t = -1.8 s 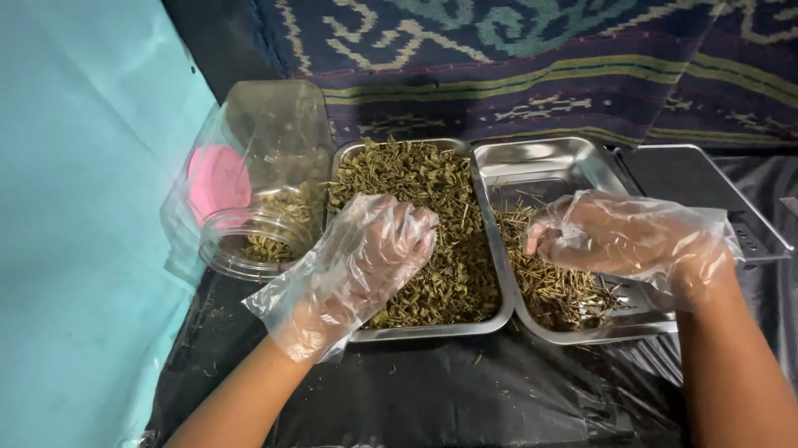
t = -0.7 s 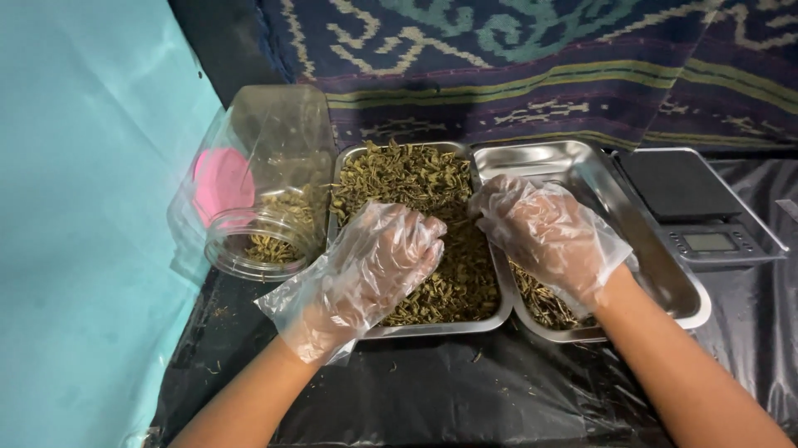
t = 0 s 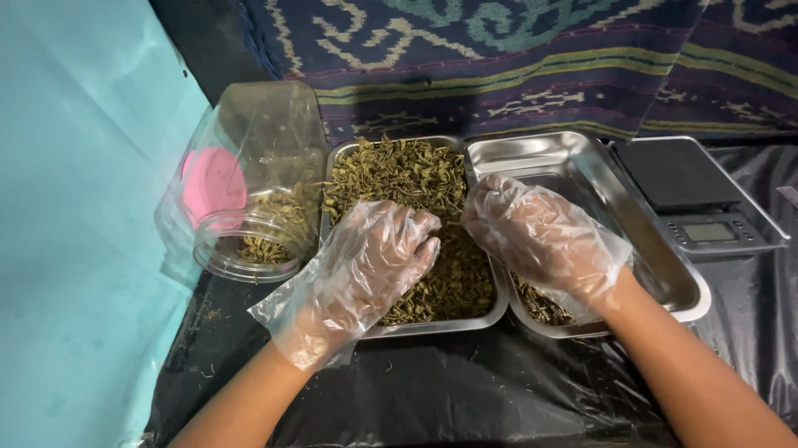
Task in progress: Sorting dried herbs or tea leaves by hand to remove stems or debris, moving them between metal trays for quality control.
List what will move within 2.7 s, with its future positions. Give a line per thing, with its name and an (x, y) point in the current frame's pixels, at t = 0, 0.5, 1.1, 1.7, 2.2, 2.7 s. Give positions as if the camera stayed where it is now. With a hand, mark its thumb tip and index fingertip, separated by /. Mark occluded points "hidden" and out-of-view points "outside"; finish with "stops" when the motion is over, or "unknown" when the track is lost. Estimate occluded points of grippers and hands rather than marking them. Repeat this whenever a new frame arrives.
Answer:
thin dried herb stem: (454, 224) (441, 241) (444, 240) hidden hidden hidden
left hand: (440, 248)/(436, 239) (420, 255)/(417, 221) (433, 242)/(423, 231) (425, 223)/(413, 227) (385, 237)/(415, 219) (413, 228)/(412, 217)
right hand: (495, 189)/(502, 175) (498, 201)/(464, 208) (471, 202)/(469, 176) (563, 206)/(551, 187) (503, 208)/(468, 225) (502, 215)/(489, 225)

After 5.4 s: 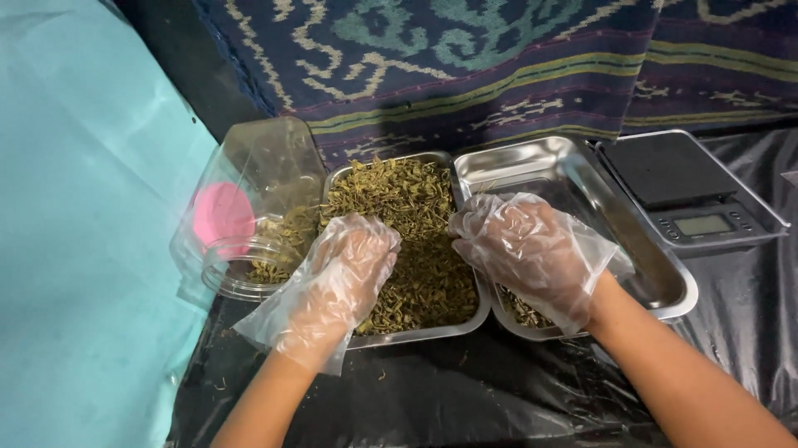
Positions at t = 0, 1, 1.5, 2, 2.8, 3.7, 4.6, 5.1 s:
left hand: (357, 242)/(367, 236) (396, 243)/(393, 232) (380, 232)/(367, 250) (362, 224)/(373, 217) (401, 244)/(390, 238) (381, 220)/(371, 223) (394, 237)/(382, 229) (394, 237)/(391, 234)
right hand: (521, 203)/(472, 210) (505, 213)/(535, 206) (435, 213)/(427, 225) (403, 226)/(412, 230) (418, 209)/(420, 223) (482, 163)/(464, 160) (469, 186)/(441, 200) (470, 258)/(452, 229)

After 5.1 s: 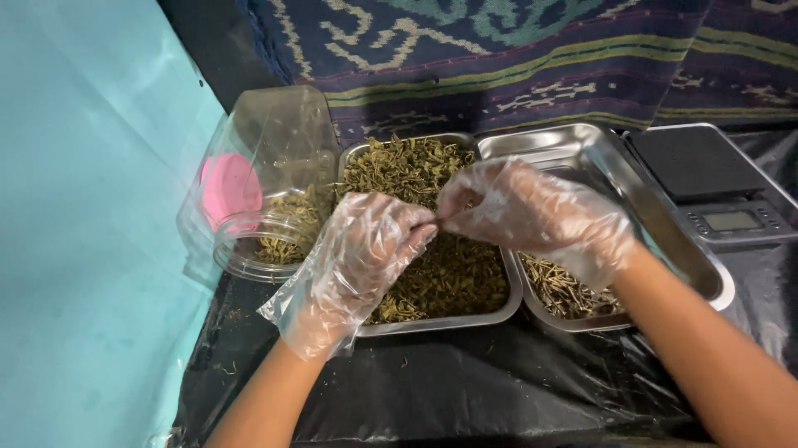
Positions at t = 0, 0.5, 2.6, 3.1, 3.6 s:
left hand: (424, 216)/(420, 213) (402, 215)/(407, 200) (414, 206)/(416, 194) (428, 217)/(423, 225) (405, 201)/(411, 197)
right hand: (497, 242)/(480, 211) (538, 143)/(482, 161) (491, 188)/(456, 192) (580, 160)/(520, 124) (437, 260)/(419, 255)

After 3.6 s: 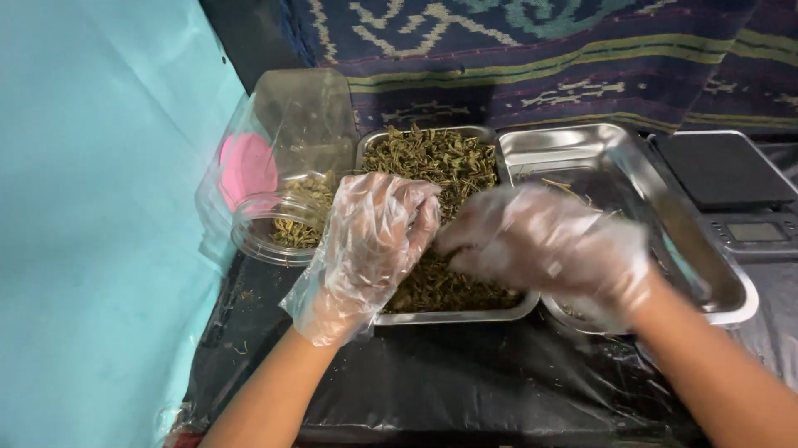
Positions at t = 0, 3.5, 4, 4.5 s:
left hand: (423, 195)/(429, 191) (400, 203)/(433, 183) (412, 215)/(431, 206) (400, 197)/(426, 186)
right hand: (451, 256)/(432, 250) (520, 157)/(520, 159) (568, 192)/(515, 200) (440, 239)/(452, 227)

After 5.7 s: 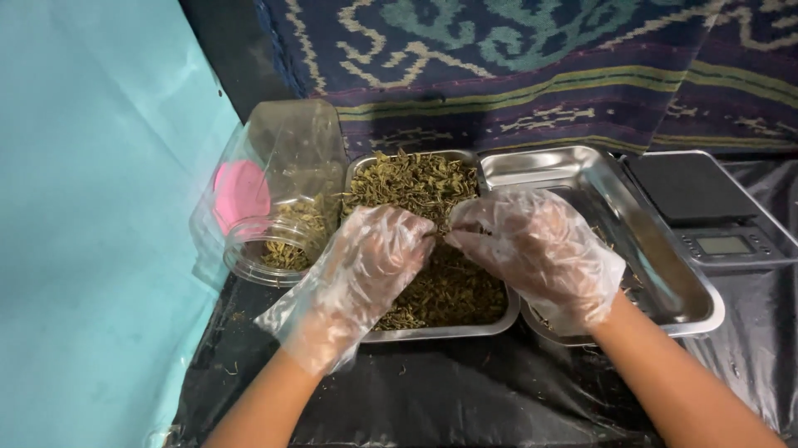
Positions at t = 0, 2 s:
left hand: (417, 247)/(419, 242) (393, 245)/(398, 246)

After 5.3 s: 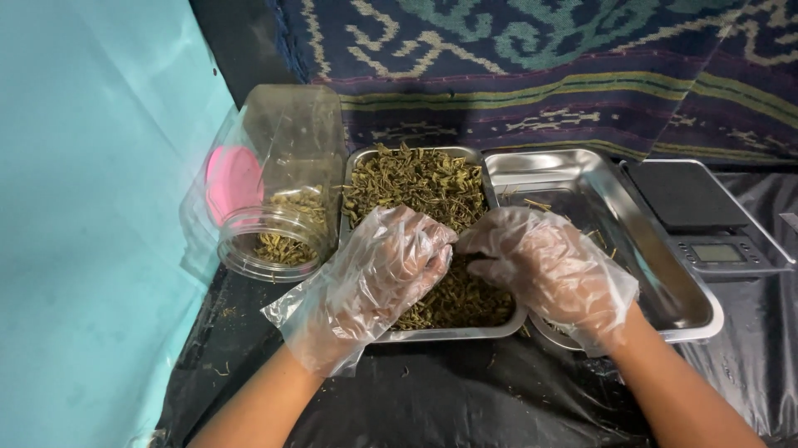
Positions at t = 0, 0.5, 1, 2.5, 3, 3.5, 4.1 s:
left hand: (415, 264)/(443, 247) (436, 258)/(447, 238) (433, 257)/(449, 242) (403, 242)/(431, 231) (415, 246)/(427, 235) (415, 234)/(431, 231) (418, 249)/(432, 238)
right hand: (488, 259)/(473, 235) (488, 248)/(476, 229) (472, 258)/(471, 241) (486, 200)/(463, 198) (507, 214)/(476, 218) (591, 159)/(499, 200) (536, 268)/(517, 256)

